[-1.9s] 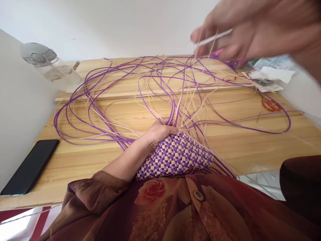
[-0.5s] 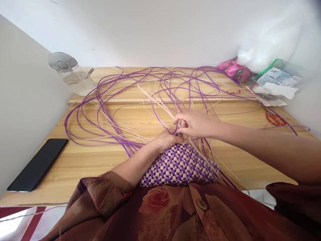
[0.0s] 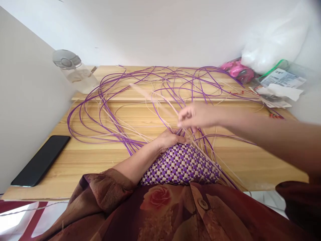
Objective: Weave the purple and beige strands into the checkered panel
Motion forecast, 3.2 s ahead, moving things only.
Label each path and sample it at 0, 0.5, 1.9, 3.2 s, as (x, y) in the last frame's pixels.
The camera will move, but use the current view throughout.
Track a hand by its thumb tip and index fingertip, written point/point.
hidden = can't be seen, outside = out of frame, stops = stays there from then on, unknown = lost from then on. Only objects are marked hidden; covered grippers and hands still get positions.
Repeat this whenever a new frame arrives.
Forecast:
purple and beige woven panel with loose strands: (180, 165) (181, 163) (185, 158) (183, 162)

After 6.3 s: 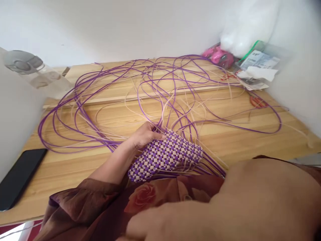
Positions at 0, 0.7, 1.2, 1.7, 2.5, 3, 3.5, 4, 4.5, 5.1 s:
left hand: (167, 138)/(167, 133) (170, 142)/(167, 139) (172, 140)/(169, 135) (173, 133)/(172, 133) (173, 137)/(170, 133) (172, 136)/(170, 134) (172, 137)/(170, 134) (171, 136)/(172, 132) (171, 130)/(169, 136) (175, 139)/(173, 134)

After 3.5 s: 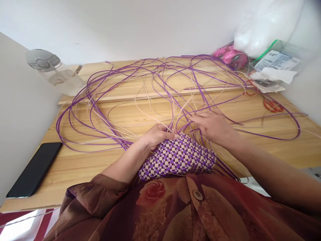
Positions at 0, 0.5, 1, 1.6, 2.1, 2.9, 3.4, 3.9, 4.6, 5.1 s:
left hand: (181, 137)/(178, 135) (181, 137)/(182, 133) (181, 131)/(178, 137) (185, 140)/(182, 135) (183, 140)/(179, 137) (184, 140)/(181, 136) (185, 138)/(182, 136) stops
right hand: (197, 121)/(189, 119) (191, 135)/(183, 131) (179, 140)/(176, 127) (182, 130)/(181, 129) (186, 127)/(181, 126) (184, 125)/(181, 127) (188, 137)/(188, 141) (187, 145)/(192, 150) (195, 135)/(194, 137) (183, 133)/(184, 137)

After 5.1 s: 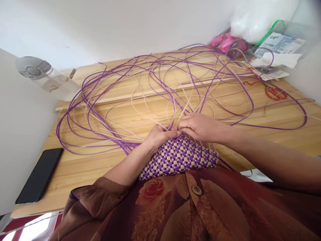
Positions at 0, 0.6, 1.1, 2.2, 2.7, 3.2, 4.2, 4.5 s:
left hand: (182, 134)/(182, 131) (181, 135)/(178, 132) (182, 134)/(180, 131) (180, 133)/(178, 132) (181, 133)/(178, 132) (181, 134)/(179, 132) (178, 131)/(177, 126) (178, 130)/(179, 130)
right hand: (180, 130)/(181, 134) (187, 137)/(187, 139) (179, 131)/(175, 127) unknown

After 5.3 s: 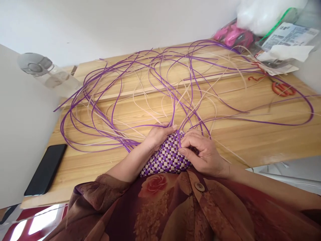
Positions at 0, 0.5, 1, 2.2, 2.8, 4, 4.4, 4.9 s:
left hand: (179, 127)/(177, 130) (183, 131)/(177, 135) (182, 129)/(179, 131) (183, 135)/(183, 131) (182, 131)/(184, 126) (181, 130)/(179, 131) (182, 132)/(178, 129) (183, 133)/(180, 129)
right hand: (182, 150)/(183, 152) (180, 151)/(184, 156) (184, 113)/(190, 118) (194, 117)/(191, 119) (183, 137)/(178, 127) (178, 118)/(184, 118) (178, 114)/(181, 114) (178, 123)/(183, 126)

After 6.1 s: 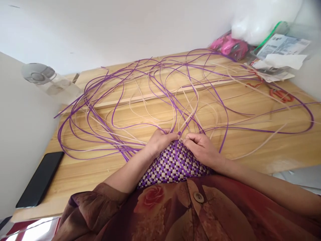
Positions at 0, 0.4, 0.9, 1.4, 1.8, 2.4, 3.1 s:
right hand: (183, 139)/(193, 146) (186, 143)/(196, 151) (178, 146)/(176, 147) (187, 127)/(189, 129) (195, 147)/(196, 149) (181, 135)/(182, 130) (170, 128)/(173, 135)

